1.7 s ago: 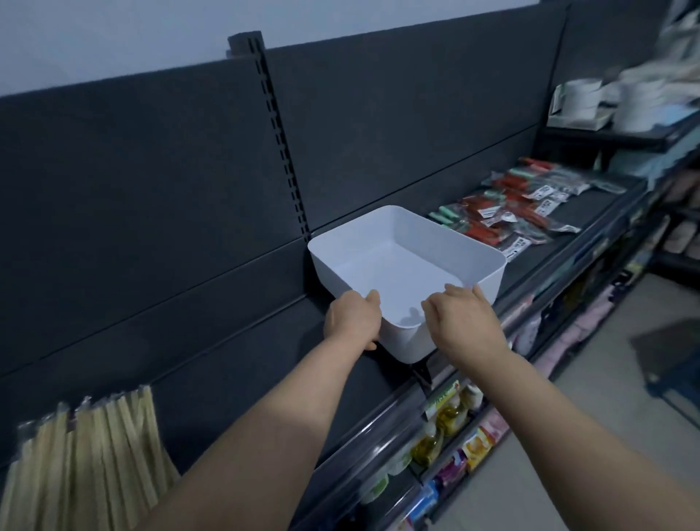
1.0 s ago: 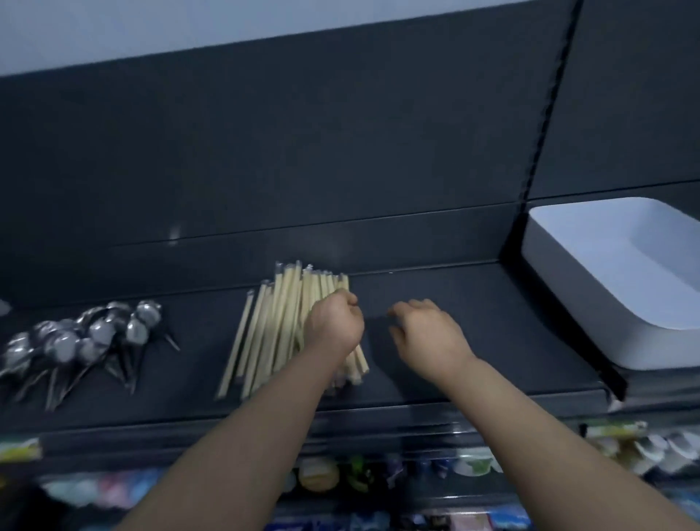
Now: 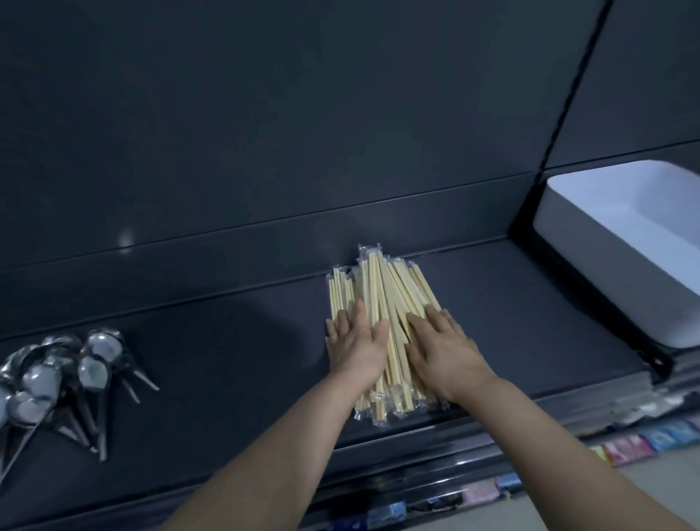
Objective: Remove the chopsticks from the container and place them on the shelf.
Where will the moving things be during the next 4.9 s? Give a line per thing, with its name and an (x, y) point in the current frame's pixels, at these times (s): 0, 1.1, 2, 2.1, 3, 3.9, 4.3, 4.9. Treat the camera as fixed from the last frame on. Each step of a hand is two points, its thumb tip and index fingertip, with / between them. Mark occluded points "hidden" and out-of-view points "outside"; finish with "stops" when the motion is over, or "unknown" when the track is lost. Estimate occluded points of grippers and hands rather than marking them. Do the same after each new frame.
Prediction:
pile of wrapped chopsticks: (385, 331) (461, 320) (470, 323) stops
bundle of wrapped chopsticks: hidden hidden (411, 248) (393, 239) (291, 291) (276, 287) (284, 359) (285, 330)
left hand: (381, 316)/(356, 296) (494, 294)/(459, 302) (429, 246)/(423, 235) (409, 240)/(408, 230) (302, 268)/(288, 248) (268, 256)/(255, 250) (266, 377)/(264, 329) (262, 334)/(265, 306)
right hand: (407, 338)/(409, 306) (529, 316)/(504, 279) (442, 281)/(439, 260) (434, 273)/(427, 273) (267, 290)/(263, 271) (284, 330)/(294, 322) (274, 385)/(281, 336) (303, 327)/(297, 299)

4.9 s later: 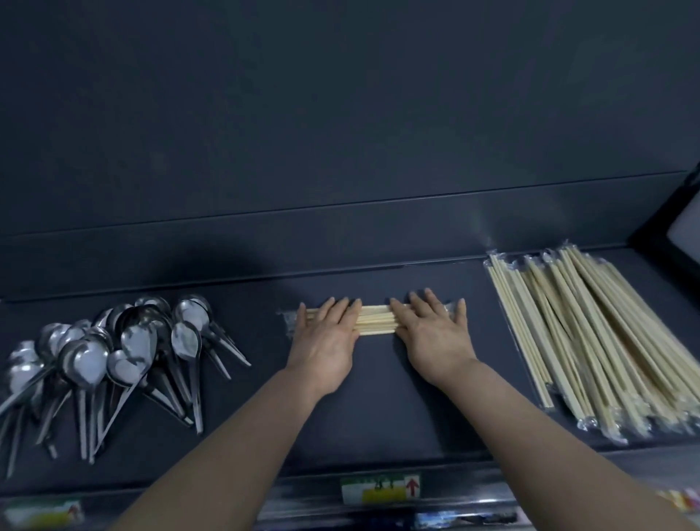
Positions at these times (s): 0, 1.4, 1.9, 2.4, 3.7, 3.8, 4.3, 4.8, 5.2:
bundle of wrapped chopsticks: (374, 320) (358, 297) (361, 286) stops
bundle of wrapped chopsticks: hidden hidden hidden hidden (521, 315) (525, 312) (545, 247) (497, 235) (494, 282)
left hand: (356, 322)/(357, 292) (342, 304)/(302, 279) (351, 301)/(335, 272) (407, 305)/(414, 288) (551, 304)/(527, 303) (551, 298)/(531, 296) (572, 256)/(571, 244) (562, 246)/(544, 228) (547, 258)/(530, 248)
right hand: (399, 320)/(392, 289) (401, 310)/(406, 272) (385, 305)/(388, 270) (462, 321)/(455, 297) (658, 343)/(619, 326) (658, 340)/(608, 312) (543, 315)/(539, 266) (481, 312)/(487, 260) (479, 317)/(485, 277)

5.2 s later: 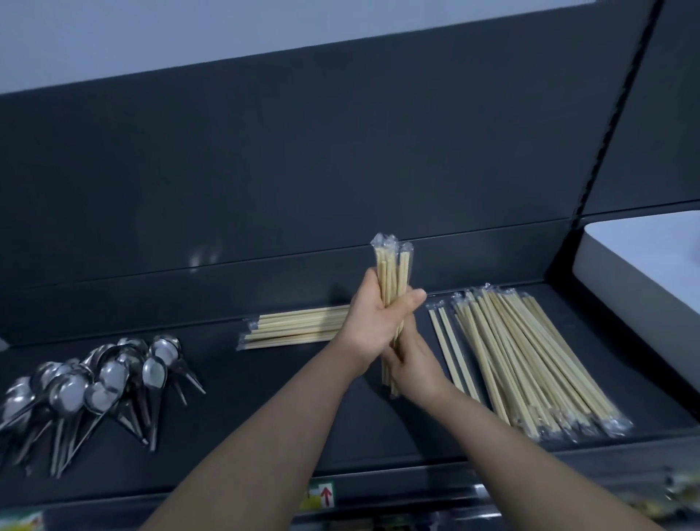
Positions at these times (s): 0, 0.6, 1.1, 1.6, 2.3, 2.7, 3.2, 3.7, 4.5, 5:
bundle of wrapped chopsticks: (393, 312) (322, 366) (311, 378) (304, 346) stops
bundle of wrapped chopsticks: hidden hidden hidden hidden hidden hidden hidden (479, 342) (441, 273) (389, 307)
left hand: (414, 290)/(404, 282) (305, 367)/(290, 325) (299, 384)/(300, 351) (282, 356)/(267, 326) (292, 350)/(279, 323) (376, 340)/(387, 329) (509, 341)/(486, 366) (492, 337)/(475, 342) (475, 285)/(444, 270) (411, 298)/(410, 287)
right hand: (380, 340)/(386, 308) (348, 374)/(332, 354) (335, 379)/(331, 350) (345, 354)/(332, 322) (346, 347)/(346, 317) (448, 358)/(433, 333) (548, 362)/(529, 347) (566, 364)/(534, 347) (455, 338)/(456, 311) (382, 362)/(386, 341)

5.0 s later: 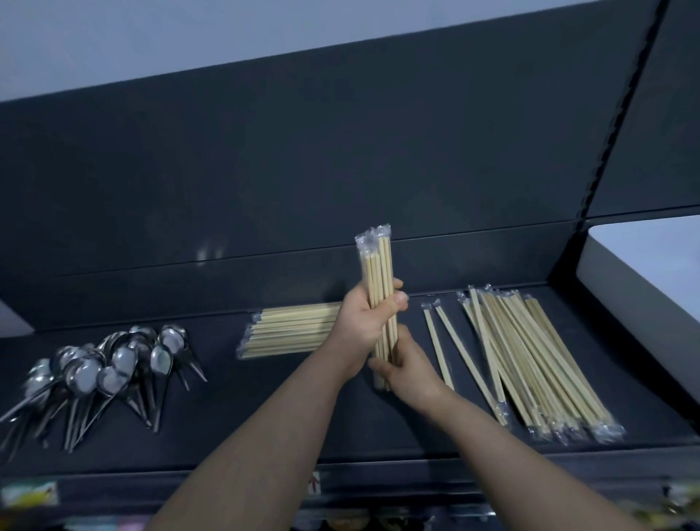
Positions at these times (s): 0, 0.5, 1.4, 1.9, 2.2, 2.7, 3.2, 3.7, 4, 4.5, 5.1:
bundle of wrapped chopsticks: (381, 304) (325, 339) (302, 365) (299, 361) stops
bundle of wrapped chopsticks: hidden hidden hidden hidden hidden hidden hidden hidden (481, 329) (485, 277) (462, 291)
left hand: (401, 296)/(400, 286) (316, 326)/(255, 282) (279, 366)/(259, 333) (285, 389)/(289, 369) (281, 369)/(276, 338) (308, 366)/(320, 353) (449, 350)/(444, 346) (506, 331)/(495, 337) (496, 303)/(483, 309) (508, 279)/(492, 266) (490, 279)/(481, 269)
right hand: (373, 358)/(378, 338) (379, 370)/(367, 348) (320, 366)/(335, 332) (318, 364)/(326, 331) (325, 367)/(314, 341) (370, 381)/(354, 361) (532, 357)/(513, 325) (528, 357)/(516, 348) (510, 331)/(520, 301) (454, 322)/(459, 288) (450, 334)/(454, 313)

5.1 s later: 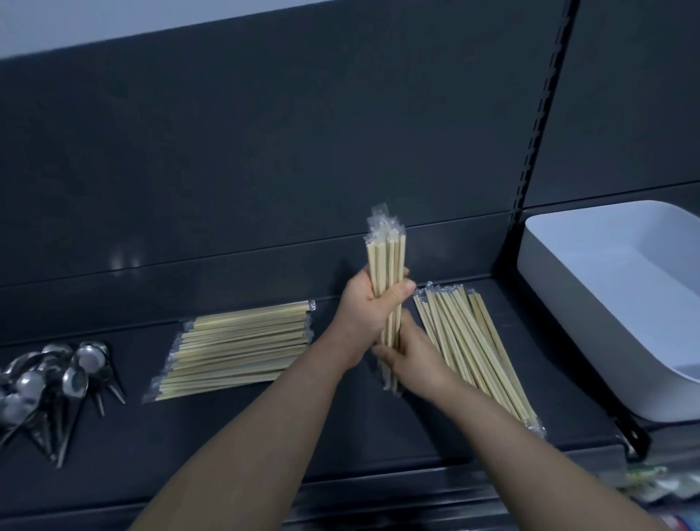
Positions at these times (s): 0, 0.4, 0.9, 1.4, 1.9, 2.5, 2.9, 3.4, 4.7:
bundle of wrapped chopsticks: (387, 296) (312, 303) (228, 402) (222, 404) (226, 397) (231, 394) (226, 399) stops
left hand: (410, 284)/(404, 271) (323, 287)/(311, 285) (206, 419)/(209, 377) (203, 418)/(210, 370) (192, 386)/(168, 359) (216, 405)/(216, 361) (216, 413)/(215, 368) (241, 385)/(252, 354) (441, 322)/(432, 327)
right hand: (376, 341)/(381, 318) (329, 350)/(329, 328) (245, 418)/(236, 375) (242, 406)/(230, 369) (230, 409)/(278, 343) (243, 385)/(286, 341) (231, 403)/(256, 354) (268, 386)/(280, 354) (506, 354)/(488, 337)

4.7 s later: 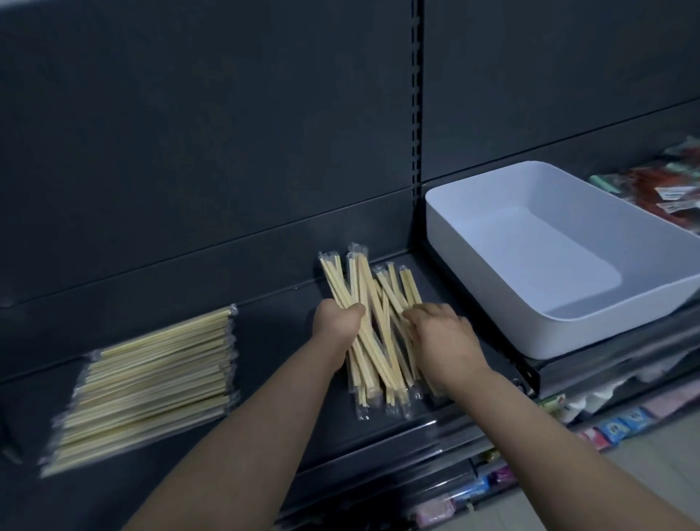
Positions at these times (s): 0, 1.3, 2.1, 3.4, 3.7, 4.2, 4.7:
bundle of wrapped chopsticks: (357, 326) (215, 360) (112, 478) (141, 467) stops
bundle of wrapped chopsticks: hidden hidden hidden hidden hidden (353, 330) (328, 273)
left hand: (358, 305)/(353, 311) (214, 324)/(203, 329) (96, 488)/(98, 438) (355, 346)/(346, 325) (393, 313)/(361, 319) (360, 313)/(357, 318) (355, 275)/(349, 260)
right hand: (418, 325)/(403, 311) (250, 383)/(262, 371) (149, 464)/(149, 413) (438, 352)/(427, 329) (428, 344)/(399, 319) (425, 342)/(400, 324) (332, 334)/(330, 323)

